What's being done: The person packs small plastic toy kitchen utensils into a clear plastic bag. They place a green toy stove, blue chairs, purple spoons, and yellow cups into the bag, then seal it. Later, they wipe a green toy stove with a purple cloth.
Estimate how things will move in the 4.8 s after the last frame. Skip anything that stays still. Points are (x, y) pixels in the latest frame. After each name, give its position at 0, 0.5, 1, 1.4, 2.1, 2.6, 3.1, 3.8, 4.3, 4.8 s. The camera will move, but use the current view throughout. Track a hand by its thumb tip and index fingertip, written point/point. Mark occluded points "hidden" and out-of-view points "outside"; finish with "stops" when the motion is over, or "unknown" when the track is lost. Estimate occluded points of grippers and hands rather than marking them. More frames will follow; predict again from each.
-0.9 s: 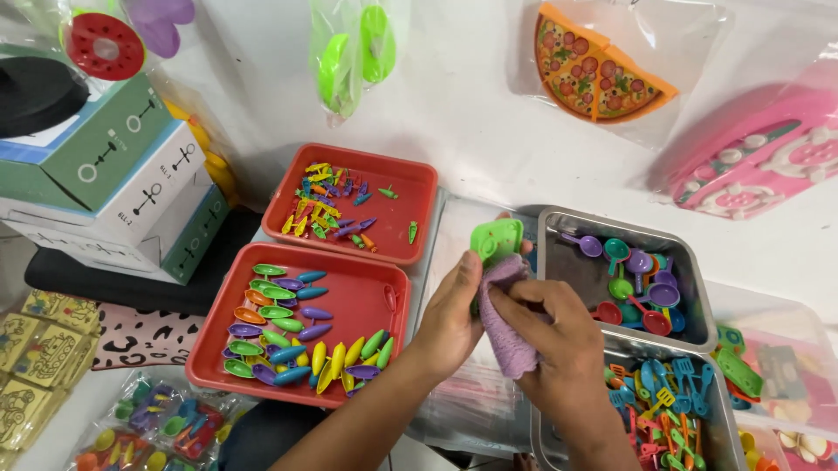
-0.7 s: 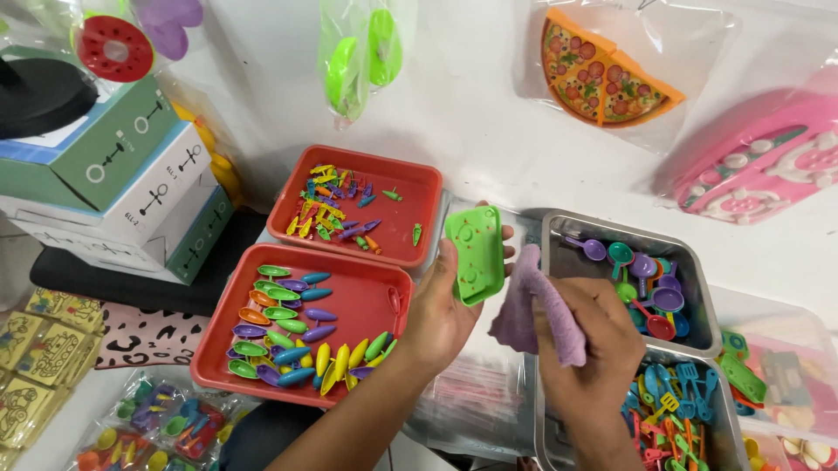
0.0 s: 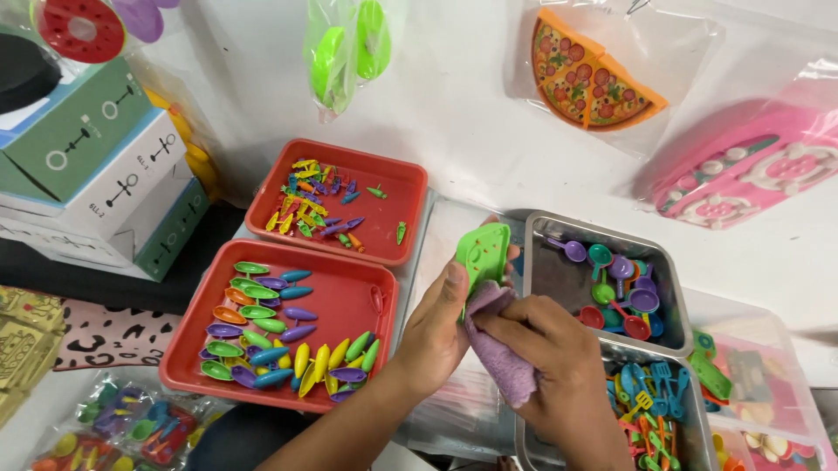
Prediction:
green toy stove: (482, 264) (475, 267) (485, 268) (486, 270) (504, 291) (518, 311) (510, 312) (497, 291) (497, 280) (512, 281)
purple cloth: (500, 343) (507, 330) (509, 303) (522, 311) (537, 300) (601, 294) (560, 311) (527, 310) (519, 316) (517, 335)
left hand: (454, 265)/(497, 226) (437, 246)/(501, 236) (456, 255)/(508, 253) (464, 258)/(508, 242) (488, 281)/(530, 262) (506, 292)/(530, 318) (499, 282)/(531, 319) (479, 266)/(501, 307) (473, 265)/(499, 298) (485, 276)/(510, 315)
right hand: (487, 358)/(474, 321) (492, 341)/(481, 303) (502, 328)/(498, 285) (522, 319)/(522, 275) (521, 315)/(522, 272) (604, 291)/(617, 272) (550, 328)/(543, 271) (524, 332)/(519, 283) (518, 331)/(508, 296) (502, 335)/(508, 289)

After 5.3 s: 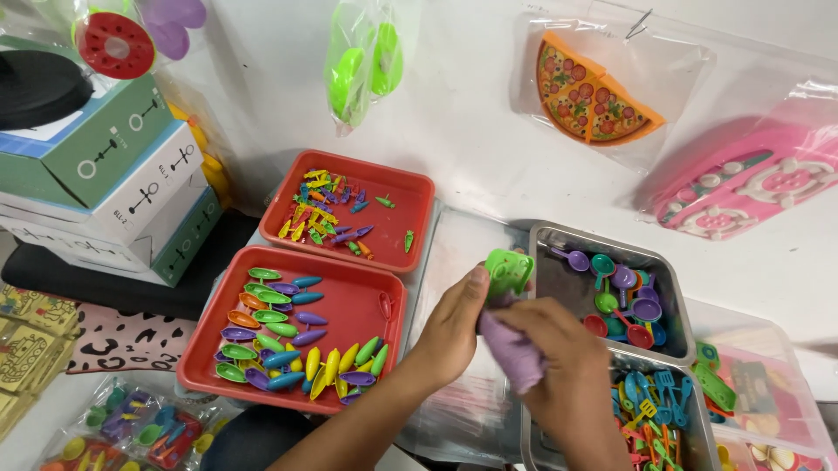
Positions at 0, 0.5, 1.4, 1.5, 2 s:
purple cloth: (511, 345) (512, 324) (543, 320) (562, 322) (528, 326)
left hand: (479, 274)/(527, 273) (473, 274)/(514, 266) (471, 271)/(528, 281) (478, 275)/(532, 280) (480, 279)/(526, 306)
right hand: (509, 349)/(508, 305) (502, 337)/(501, 300) (537, 328)/(538, 290) (547, 323)/(556, 287) (515, 331)/(521, 294)

